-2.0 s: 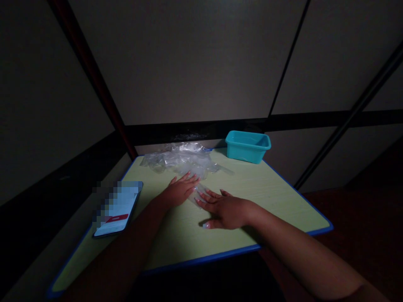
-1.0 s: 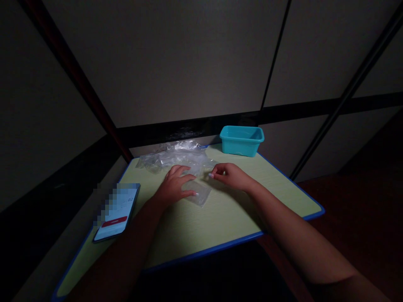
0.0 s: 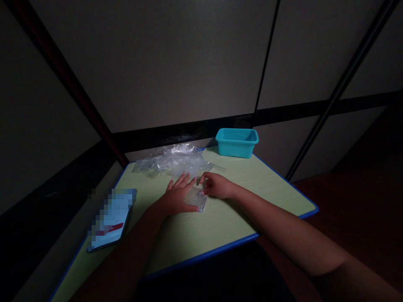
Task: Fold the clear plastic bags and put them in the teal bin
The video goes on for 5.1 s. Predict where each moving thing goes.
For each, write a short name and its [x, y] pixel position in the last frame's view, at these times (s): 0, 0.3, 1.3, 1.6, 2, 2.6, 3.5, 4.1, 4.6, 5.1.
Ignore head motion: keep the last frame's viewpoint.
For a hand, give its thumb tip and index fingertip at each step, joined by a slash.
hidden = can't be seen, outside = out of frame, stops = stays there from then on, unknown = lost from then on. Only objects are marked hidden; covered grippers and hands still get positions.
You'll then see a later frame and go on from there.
folded clear plastic bag: [197, 199] [199, 198] [212, 188] [211, 182] [206, 187] [202, 202] [206, 210] [204, 208] [203, 196] [205, 197]
left hand: [198, 211]/[196, 178] [199, 213]/[199, 179] [204, 212]/[208, 191] [201, 197]/[202, 176] [192, 180]/[192, 166] [187, 170]/[208, 177] [201, 188]/[207, 182] [207, 192]/[206, 199] [203, 186]/[205, 185] [205, 189]/[207, 192]
right hand: [201, 195]/[200, 185] [205, 191]/[202, 185] [212, 183]/[220, 183] [217, 172]/[219, 175] [207, 171]/[210, 176] [205, 175]/[206, 179] [202, 189]/[201, 191] [203, 181]/[201, 185] [205, 172]/[205, 177] [205, 171]/[210, 177]

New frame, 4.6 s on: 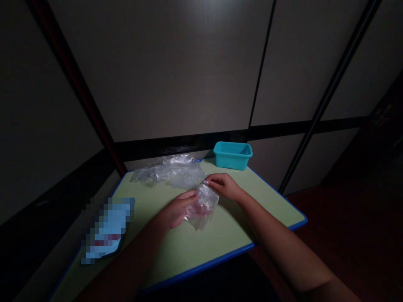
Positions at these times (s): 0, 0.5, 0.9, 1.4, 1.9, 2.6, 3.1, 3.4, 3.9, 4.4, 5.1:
folded clear plastic bag: [201, 206] [203, 207] [207, 201] [206, 189] [205, 199] [187, 209] [179, 207] [179, 197] [184, 204] [187, 197] [186, 192]
left hand: [202, 196]/[204, 195] [204, 199]/[206, 202] [205, 204]/[205, 201] [200, 194]/[199, 195] [198, 193]/[195, 183] [182, 196]/[190, 192] [155, 176]/[196, 187] [151, 178]/[196, 187] [160, 178]/[206, 188] [175, 180]/[201, 187] [183, 185]/[199, 185]
right hand: [205, 183]/[204, 187] [205, 182]/[208, 188] [209, 178]/[212, 183] [214, 170]/[217, 177] [206, 185]/[208, 191] [180, 188]/[182, 188] [166, 191]/[171, 195] [168, 178]/[173, 182] [169, 180]/[174, 183] [176, 174]/[180, 175] [191, 176]/[196, 176]

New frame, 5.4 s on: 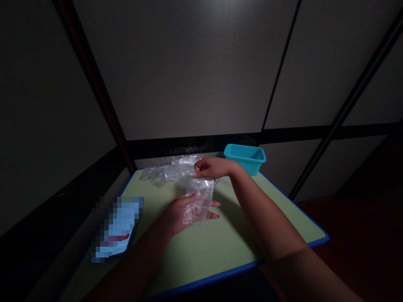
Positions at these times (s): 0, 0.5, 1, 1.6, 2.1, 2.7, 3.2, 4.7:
folded clear plastic bag: [200, 200] [200, 198] [200, 186] [199, 183] [194, 179] [186, 170] [208, 174] [217, 203]
teal plastic bin: [245, 159] [245, 159] [245, 159] [243, 158] [244, 160] [227, 194] [225, 203] [216, 202]
left hand: [200, 193]/[211, 193] [205, 205]/[211, 193] [203, 200]/[205, 193] [201, 198]/[202, 192] [195, 193]/[196, 188] [188, 186]/[189, 177] [202, 190]/[206, 187] [207, 211]/[207, 195]
right hand: [192, 179]/[201, 178] [188, 173]/[200, 175] [194, 165]/[204, 168] [232, 164]/[235, 156] [244, 160]/[246, 159] [231, 202]/[235, 201] [234, 217]/[235, 208] [217, 190]/[218, 191]

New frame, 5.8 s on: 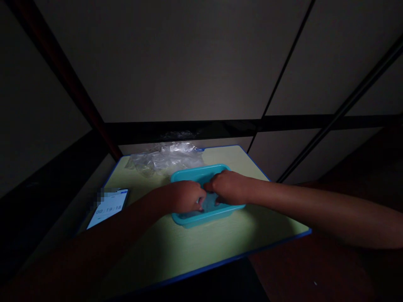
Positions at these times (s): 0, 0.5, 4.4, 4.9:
folded clear plastic bag: [208, 203] [204, 203] [199, 207] [199, 207]
left hand: [200, 208]/[200, 207] [201, 198]/[201, 188] [181, 176]/[185, 175] [165, 169]/[170, 162]
right hand: [216, 201]/[210, 193] [216, 192]/[209, 189] [225, 170]/[220, 165] [227, 181]/[230, 172]

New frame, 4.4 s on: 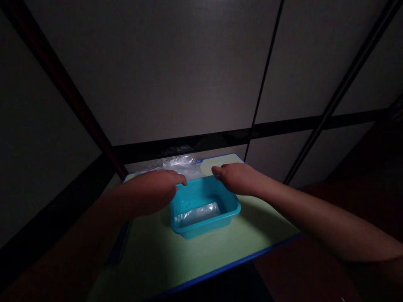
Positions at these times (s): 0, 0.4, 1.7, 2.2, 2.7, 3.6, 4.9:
teal plastic bin: [204, 206] [205, 206] [235, 157] [231, 160] [229, 159] [224, 159] [224, 159]
glove-shaped clear plastic bag: hidden hidden hidden hidden hidden [182, 182] [188, 194]
left hand: [178, 187]/[182, 186] [166, 183]/[170, 176] [188, 201]/[188, 188] [193, 203]/[192, 191] [190, 202]/[190, 191] [182, 197]/[177, 188] [184, 192]/[186, 187]
right hand: [218, 178]/[215, 174] [223, 189]/[226, 180] [249, 150]/[250, 155] [242, 150]/[245, 154] unknown

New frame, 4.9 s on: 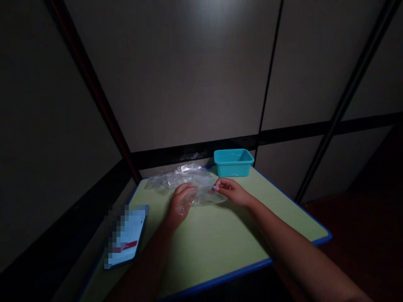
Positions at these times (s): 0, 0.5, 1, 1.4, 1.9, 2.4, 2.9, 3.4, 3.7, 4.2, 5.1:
glove-shaped clear plastic bag: [200, 193] [197, 187] [202, 205] [205, 217] [207, 222] [211, 217] [208, 220] [203, 216] [203, 220] [208, 221] [214, 226]
left hand: [196, 193]/[197, 189] [177, 181]/[184, 176] [189, 189]/[194, 182] [186, 191]/[191, 194] [193, 204]/[183, 189] [225, 236]/[230, 211] [234, 244]/[228, 215] unknown
right hand: [214, 189]/[216, 191] [224, 179]/[221, 179] [220, 184]/[222, 188] [221, 191]/[223, 195] [223, 192]/[225, 195] [226, 198]/[227, 199] [229, 200]/[230, 200] [227, 198]/[229, 201] [228, 199]/[230, 201] [230, 202]/[232, 206] [232, 208]/[235, 212]

